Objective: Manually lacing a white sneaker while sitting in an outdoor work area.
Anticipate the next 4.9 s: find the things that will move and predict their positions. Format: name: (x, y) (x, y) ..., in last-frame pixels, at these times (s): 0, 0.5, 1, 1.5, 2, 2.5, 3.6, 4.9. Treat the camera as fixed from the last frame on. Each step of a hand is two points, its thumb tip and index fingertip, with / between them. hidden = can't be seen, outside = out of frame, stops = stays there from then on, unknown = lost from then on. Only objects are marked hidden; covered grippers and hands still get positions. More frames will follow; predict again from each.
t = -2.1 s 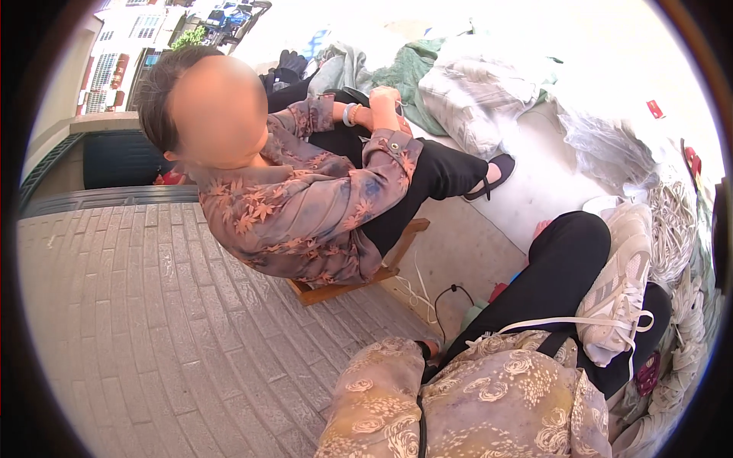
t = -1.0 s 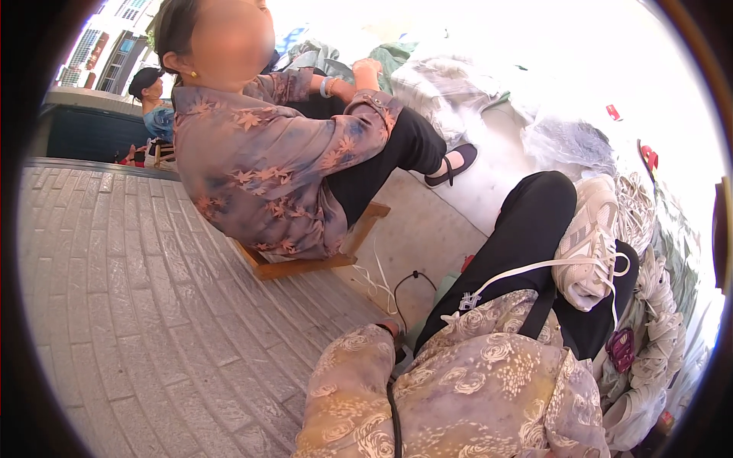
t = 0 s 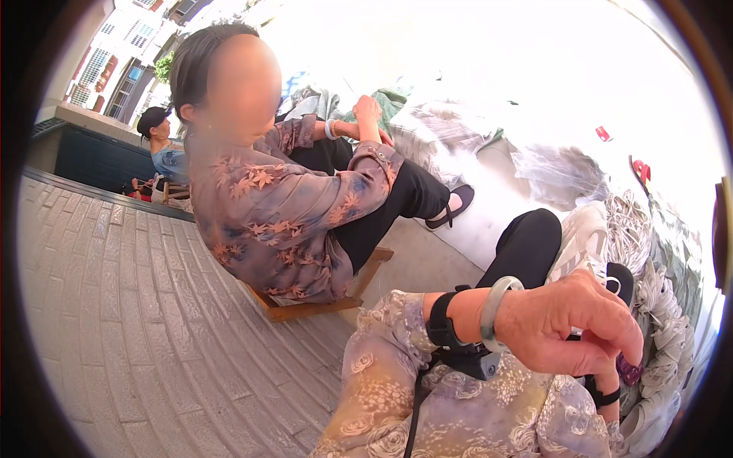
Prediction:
white sneaker: (581, 243) (583, 261) (584, 265) (593, 267) (590, 261) (581, 259) (586, 264) (577, 256)
white shoelace: (591, 282) (591, 282) (591, 282) (596, 270) (595, 268) (585, 268) (595, 277) (587, 267)
right hand: (597, 320)/(602, 312) (603, 301)/(599, 300) (600, 302)/(597, 293) (612, 298)/(612, 297) (598, 296)/(610, 286) (580, 300)/(591, 294) (610, 317)/(615, 315) (643, 331)/(645, 335)

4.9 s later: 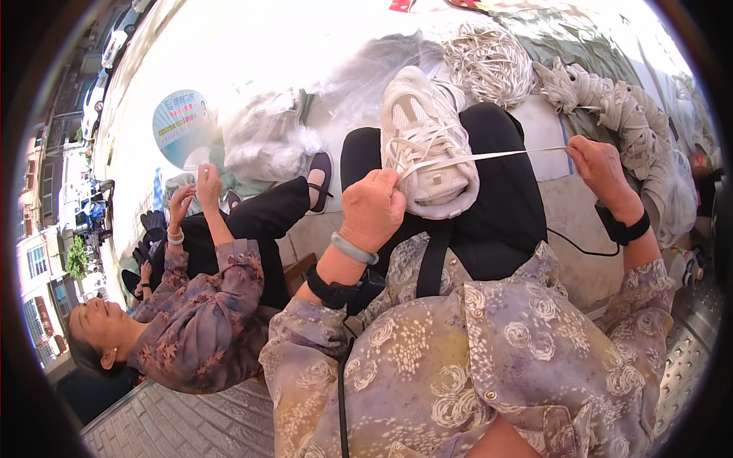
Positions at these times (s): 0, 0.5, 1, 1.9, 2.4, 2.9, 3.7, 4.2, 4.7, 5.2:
left hand: (394, 187)/(395, 178) (339, 237)/(344, 239) (359, 232)/(362, 251) (444, 182)/(443, 154) (444, 188)/(443, 154) (437, 181)/(438, 157) (402, 168)/(396, 172) (402, 159)/(398, 156) (405, 166)/(399, 159) (401, 167)/(395, 152)
right hand: (571, 150)/(578, 151) (564, 156)/(566, 155) (516, 177)/(521, 184) (467, 148)/(469, 152) (465, 149)/(470, 157) (459, 159)/(465, 157) (444, 176)/(442, 184) (437, 182)/(435, 193) (434, 182)/(431, 187) (427, 182)/(429, 182)

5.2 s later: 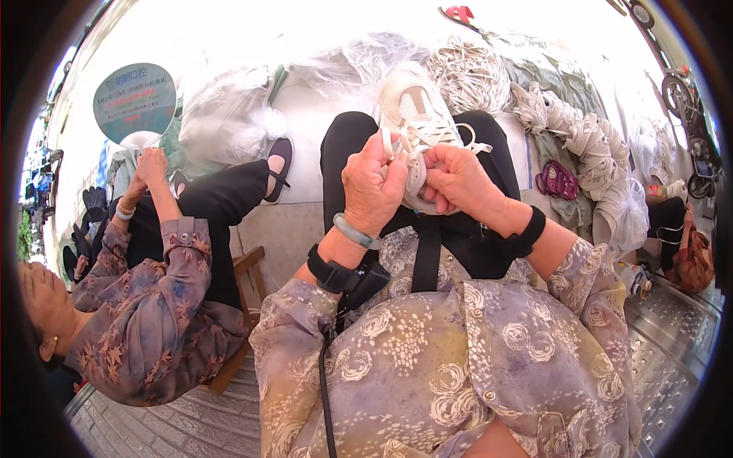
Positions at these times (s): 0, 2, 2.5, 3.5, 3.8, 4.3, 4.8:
white sneaker: (416, 129) (403, 117) (419, 110) (425, 131) (417, 127) (420, 101) (420, 106)
white shoelace: (419, 140) (431, 124) (431, 127) (431, 134) (422, 130) (454, 124) (444, 126)
left hand: (397, 154)/(394, 138) (446, 161)/(439, 154) (447, 158)/(434, 150) (412, 168)/(389, 142) (395, 162)/(368, 144) (447, 157)/(449, 144) (442, 148)/(441, 142)
right hand: (421, 174)/(421, 174) (449, 141)/(451, 151) (447, 145)/(453, 156) (482, 163)/(487, 160) (448, 158)/(455, 128) (454, 157)/(459, 148) (462, 152)/(457, 142)

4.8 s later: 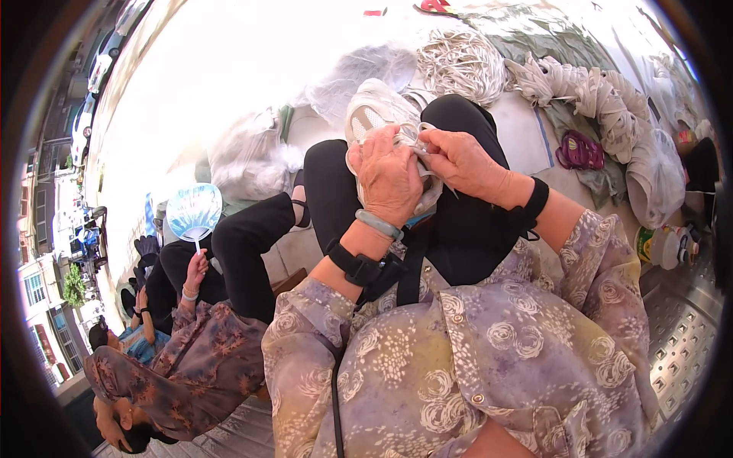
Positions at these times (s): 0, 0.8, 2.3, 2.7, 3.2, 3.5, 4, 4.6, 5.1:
white sneaker: (384, 124) (399, 149) (398, 149) (394, 144) (395, 140) (399, 140) (397, 145) (393, 149) (410, 138)
white shoelace: (409, 137) (393, 158) (396, 152) (397, 161) (393, 159) (394, 164) (390, 159) stops
left hand: (413, 158)/(411, 153) (347, 223)/(346, 221) (379, 173)/(360, 156) (365, 184)/(364, 178) (342, 197)/(336, 186) (333, 206)/(326, 188) (335, 215)/(334, 198) (343, 206)/(340, 191) (384, 199)/(372, 178)
right hand: (432, 158)/(427, 148) (429, 154)/(435, 156) (426, 163)/(428, 131) (444, 178)/(434, 173) (448, 194)/(431, 187) (457, 175)/(449, 164) (446, 199)/(445, 172) (440, 182)/(435, 152) (470, 134)/(457, 126)

